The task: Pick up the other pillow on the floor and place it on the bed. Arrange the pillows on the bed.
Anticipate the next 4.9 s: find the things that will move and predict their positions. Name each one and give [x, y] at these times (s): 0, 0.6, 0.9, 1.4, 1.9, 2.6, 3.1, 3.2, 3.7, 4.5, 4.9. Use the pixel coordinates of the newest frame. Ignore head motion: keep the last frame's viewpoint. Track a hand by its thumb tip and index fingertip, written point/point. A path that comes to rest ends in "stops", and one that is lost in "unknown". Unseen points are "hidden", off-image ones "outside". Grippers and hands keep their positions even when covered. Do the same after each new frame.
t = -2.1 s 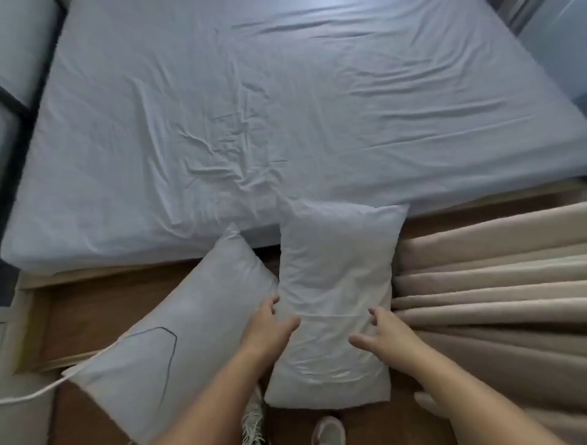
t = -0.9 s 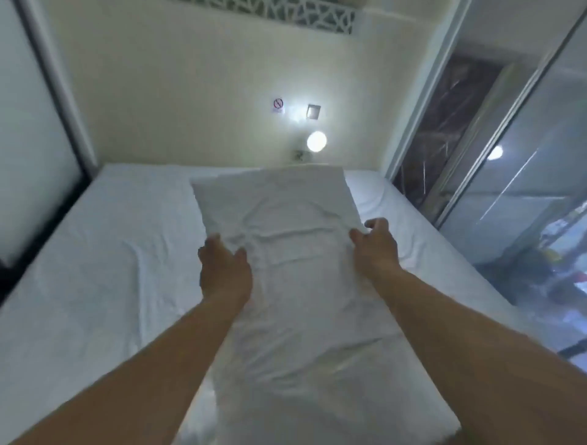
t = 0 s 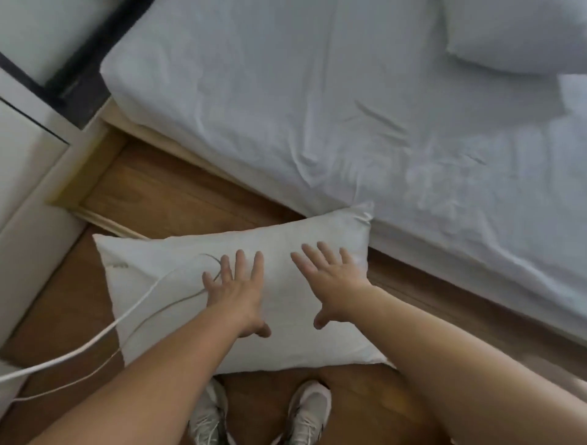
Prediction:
white pillow: [523, 32] [523, 32] [523, 32] [523, 32] [523, 32] outside outside outside outside stops
white pillow: [243, 298] [249, 302] [389, 177] outside outside outside outside outside outside outside outside
left hand: [269, 325]/[259, 249] [228, 306]/[236, 310] [257, 71]/[286, 41] outside outside outside outside outside outside outside outside
right hand: [314, 321]/[294, 248] [285, 300]/[281, 294] [477, 21]/outside outside outside outside outside outside outside outside outside

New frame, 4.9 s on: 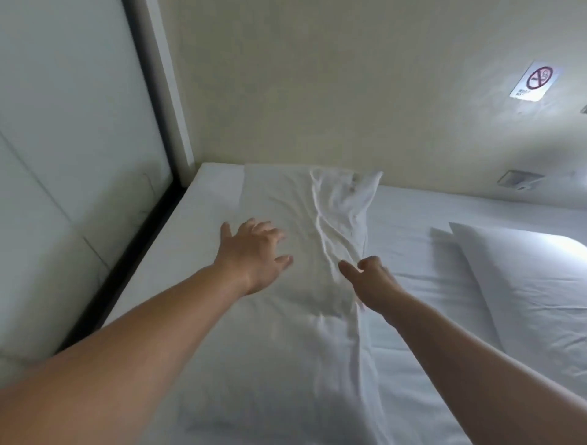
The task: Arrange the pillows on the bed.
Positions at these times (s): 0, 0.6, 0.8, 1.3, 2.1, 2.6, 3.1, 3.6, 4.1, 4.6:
white pillow: [537, 298] [537, 298] [537, 298] [537, 298] [537, 298] [537, 298] [537, 298] [537, 298] outside outside
white pillow: [280, 307] [297, 310] [292, 307] [223, 248] [225, 255] [231, 261] [234, 261] [224, 243] stops
left hand: [291, 253]/[282, 230] [259, 305]/[222, 299] [244, 291]/[222, 292] [166, 236]/[139, 236] [147, 286]/[143, 281] [166, 272]/[151, 258] [230, 311]/[218, 286] [422, 388]/[415, 412] outside outside
right hand: [340, 260]/[351, 273] [333, 311]/[360, 320] [329, 307]/[353, 315] [282, 230]/[305, 236] [263, 246]/[273, 257] [275, 283]/[286, 304] [293, 326]/[304, 318] [531, 397]/[545, 371] outside outside

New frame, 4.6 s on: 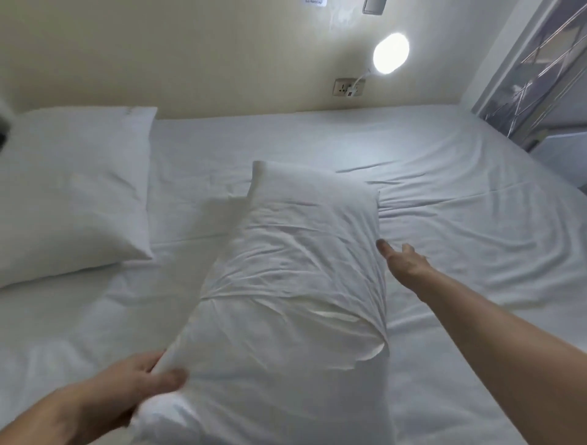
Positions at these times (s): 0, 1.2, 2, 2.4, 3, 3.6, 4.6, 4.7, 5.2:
white pillow: [298, 307] [121, 382] [121, 403] outside [69, 435] [89, 427] [87, 419] [91, 419] outside
left hand: [186, 390]/[192, 381] outside/[6, 367] outside outside outside/[49, 444] outside [89, 428]/[37, 415] [79, 435]/[61, 432] outside
right hand: [379, 237]/[407, 246] [111, 332]/[130, 330] [172, 422]/[189, 410] outside [168, 390]/[122, 331] [225, 296]/[247, 294] [153, 344]/[157, 333] [152, 349]/[174, 333] outside

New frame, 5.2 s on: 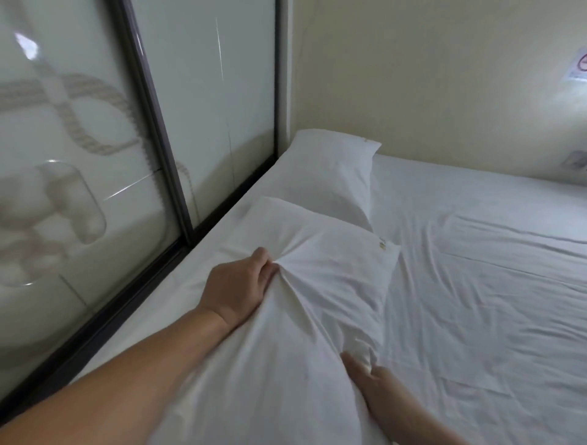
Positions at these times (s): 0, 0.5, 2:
white pillow: [280, 330] [242, 337] [188, 357]
left hand: [275, 264]/[263, 270] [158, 306]/[133, 318] outside
right hand: [344, 350]/[346, 390] [323, 277]/[326, 286] outside

